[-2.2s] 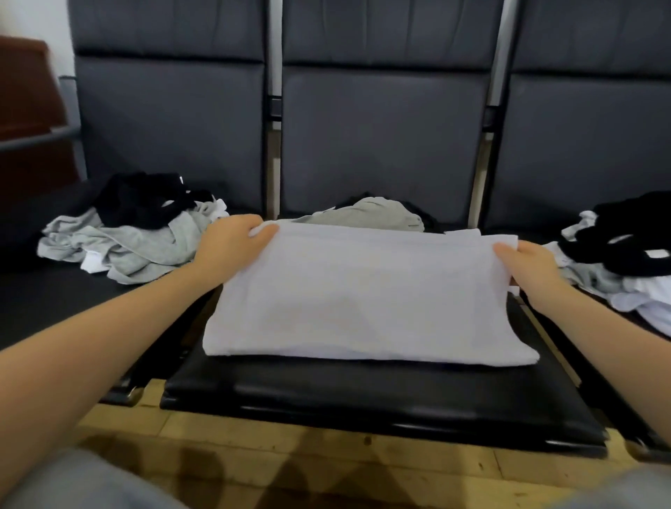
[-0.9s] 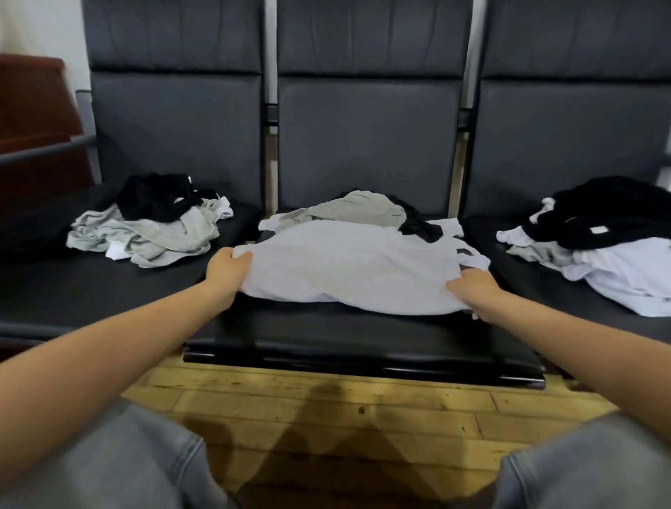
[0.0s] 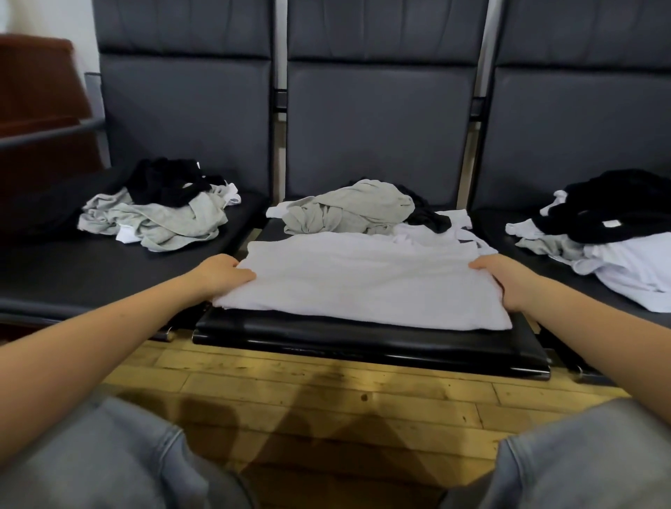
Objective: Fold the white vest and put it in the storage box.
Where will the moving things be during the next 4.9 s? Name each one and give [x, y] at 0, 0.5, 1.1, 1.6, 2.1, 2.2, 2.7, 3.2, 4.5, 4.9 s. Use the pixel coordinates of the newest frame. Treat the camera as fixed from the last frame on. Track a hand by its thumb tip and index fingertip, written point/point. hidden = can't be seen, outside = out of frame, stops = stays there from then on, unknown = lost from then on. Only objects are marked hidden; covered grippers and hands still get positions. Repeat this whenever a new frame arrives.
white vest: [362, 280] [362, 277] [336, 283] [347, 284] [361, 273] [357, 267] [327, 272] [316, 274] [317, 192] [288, 194]
left hand: [251, 272]/[236, 282] [284, 255]/[281, 241] [323, 248]/[308, 270] [351, 262]/[337, 261] [318, 236]/[319, 249] [304, 225]/[316, 249] [305, 231]/[304, 230] [292, 244]/[278, 255] [286, 165]/[302, 162] [216, 169]/[236, 163]
right hand: [466, 267]/[464, 271] [439, 231]/[442, 237] [378, 242]/[373, 248] [382, 261]/[399, 269] [388, 214]/[396, 220] [364, 205]/[373, 213] [352, 246]/[352, 261] [316, 284]/[347, 283] [346, 223]/[342, 213] [339, 190]/[336, 191]

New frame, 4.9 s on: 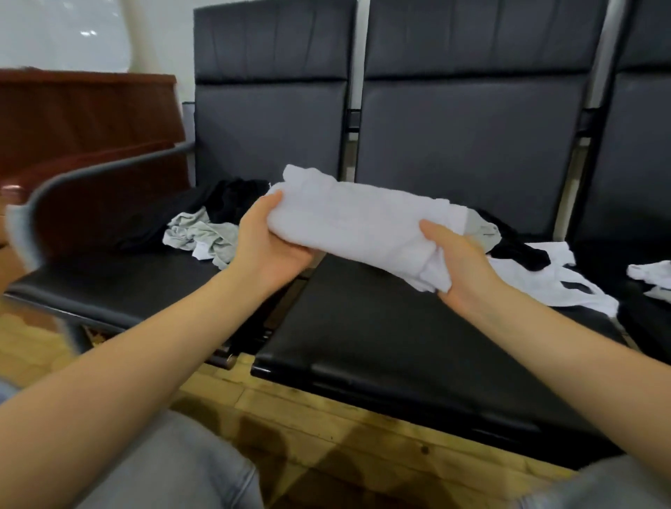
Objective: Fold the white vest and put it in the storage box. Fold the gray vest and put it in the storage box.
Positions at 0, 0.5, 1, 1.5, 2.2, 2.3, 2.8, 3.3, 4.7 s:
white vest: [362, 224] [285, 250] [113, 289] outside outside outside outside hidden hidden
gray vest: [482, 231] [482, 231] [482, 231] [482, 231] [482, 231] [482, 231] [482, 231] [482, 231] [428, 241]
left hand: [289, 196]/[309, 190] [231, 242]/[235, 244] outside/[6, 294] outside outside unknown
right hand: [420, 221]/[415, 220] [358, 202]/[349, 214] [201, 235]/[203, 246] [69, 295]/[87, 309] outside outside outside [177, 231]/[164, 241] [477, 233]/[475, 238]

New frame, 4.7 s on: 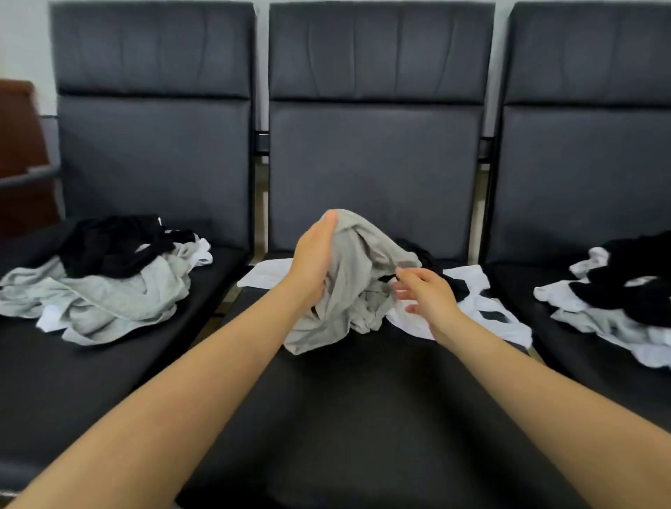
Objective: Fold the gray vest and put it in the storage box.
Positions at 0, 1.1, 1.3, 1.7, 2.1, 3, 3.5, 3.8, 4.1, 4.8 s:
gray vest: [346, 281] [307, 354] [316, 345] [289, 337] [317, 372] [329, 375] [348, 368] [323, 366] [306, 370] [279, 377]
left hand: [337, 214]/[351, 227] [338, 295]/[325, 282] [316, 261]/[319, 281] [218, 224]/[233, 238] [284, 311]/[295, 288] [374, 308]/[389, 323] [395, 287]/[399, 301] [339, 253]/[351, 264] [299, 288]/[302, 308] [250, 266]/[282, 272]
right hand: [396, 269]/[395, 274] [363, 305]/[382, 329] [368, 313]/[384, 326] [428, 268]/[434, 261] [445, 301]/[438, 299] [447, 305]/[434, 311] [433, 317]/[433, 335] [369, 314]/[373, 319] [349, 308]/[353, 306] [303, 287]/[315, 308]

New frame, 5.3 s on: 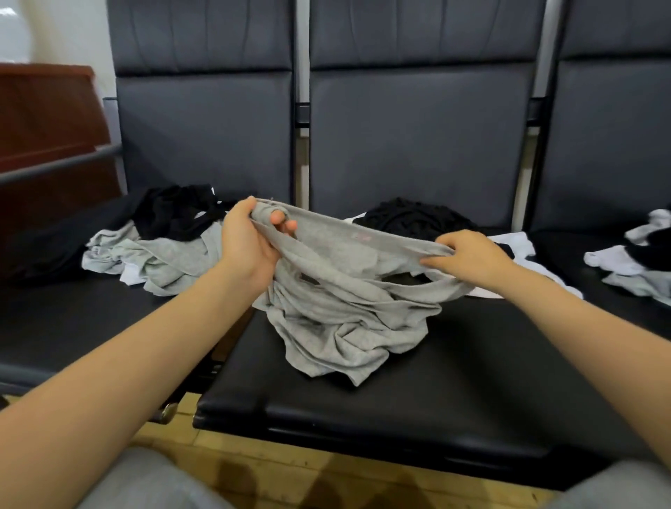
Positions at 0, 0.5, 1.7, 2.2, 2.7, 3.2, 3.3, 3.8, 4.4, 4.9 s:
gray vest: [346, 299] [353, 310] [354, 313] [367, 153] hidden hidden outside [410, 313] [410, 343] [414, 357]
left hand: [258, 198]/[272, 210] [319, 265]/[322, 260] [334, 261]/[326, 279] outside unknown
right hand: [421, 259]/[447, 267] [450, 218]/[467, 242] [450, 245]/[460, 253] outside unknown

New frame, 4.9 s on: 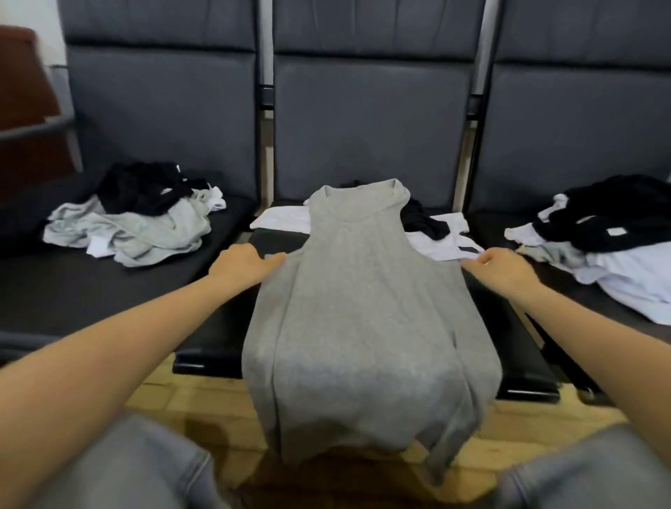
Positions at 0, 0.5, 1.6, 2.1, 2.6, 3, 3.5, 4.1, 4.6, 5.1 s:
gray vest: [367, 320] [357, 320] [368, 323] [350, 317] [360, 324] stops
left hand: [284, 252]/[258, 271] [234, 246]/[238, 255] [253, 338]/[233, 347] [199, 299]/[181, 310] [288, 306]/[297, 290] [363, 326]/[356, 304] [338, 312]/[333, 314] [338, 309]/[332, 312] [338, 311]/[335, 311] [351, 324]/[348, 293]
right hand: [466, 258]/[478, 277] [473, 280]/[482, 294] [452, 282]/[461, 287] [474, 283]/[477, 283] [439, 282]/[444, 290] [460, 353]/[478, 339] [521, 368]/[531, 368] [517, 364]/[493, 360] [463, 310]/[460, 315] [497, 332]/[489, 297]

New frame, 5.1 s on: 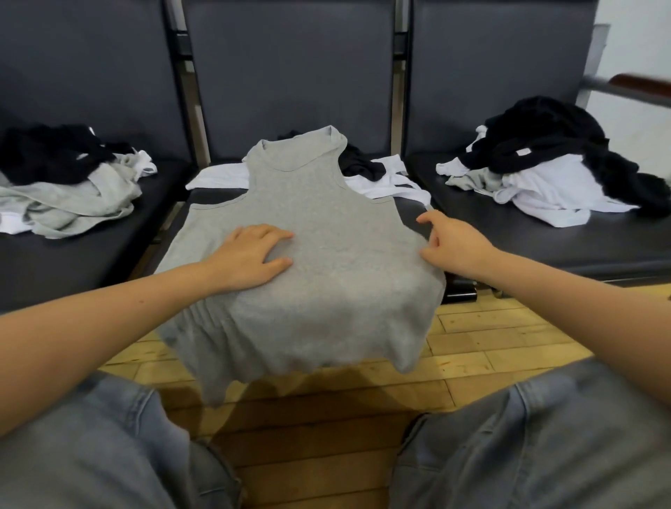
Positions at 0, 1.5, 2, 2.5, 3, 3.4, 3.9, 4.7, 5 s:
gray vest: [306, 264] [299, 229] [306, 277] [309, 278] [302, 253] [305, 254] [298, 244] [285, 221] [292, 222]
left hand: [292, 259]/[290, 235] [237, 86]/[243, 95] [240, 231]/[250, 235] [260, 213]/[246, 209] [246, 148]/[228, 140] [258, 166]/[234, 151] [281, 197]/[275, 198] [252, 236]/[248, 227] [270, 274]/[268, 251]
right hand: [423, 248]/[416, 220] [324, 90]/[323, 93] [345, 226]/[339, 238] [330, 208]/[349, 204] [336, 139]/[356, 141] [334, 157]/[356, 143] [318, 168]/[325, 175] [318, 228]/[320, 221] [294, 270]/[316, 249]

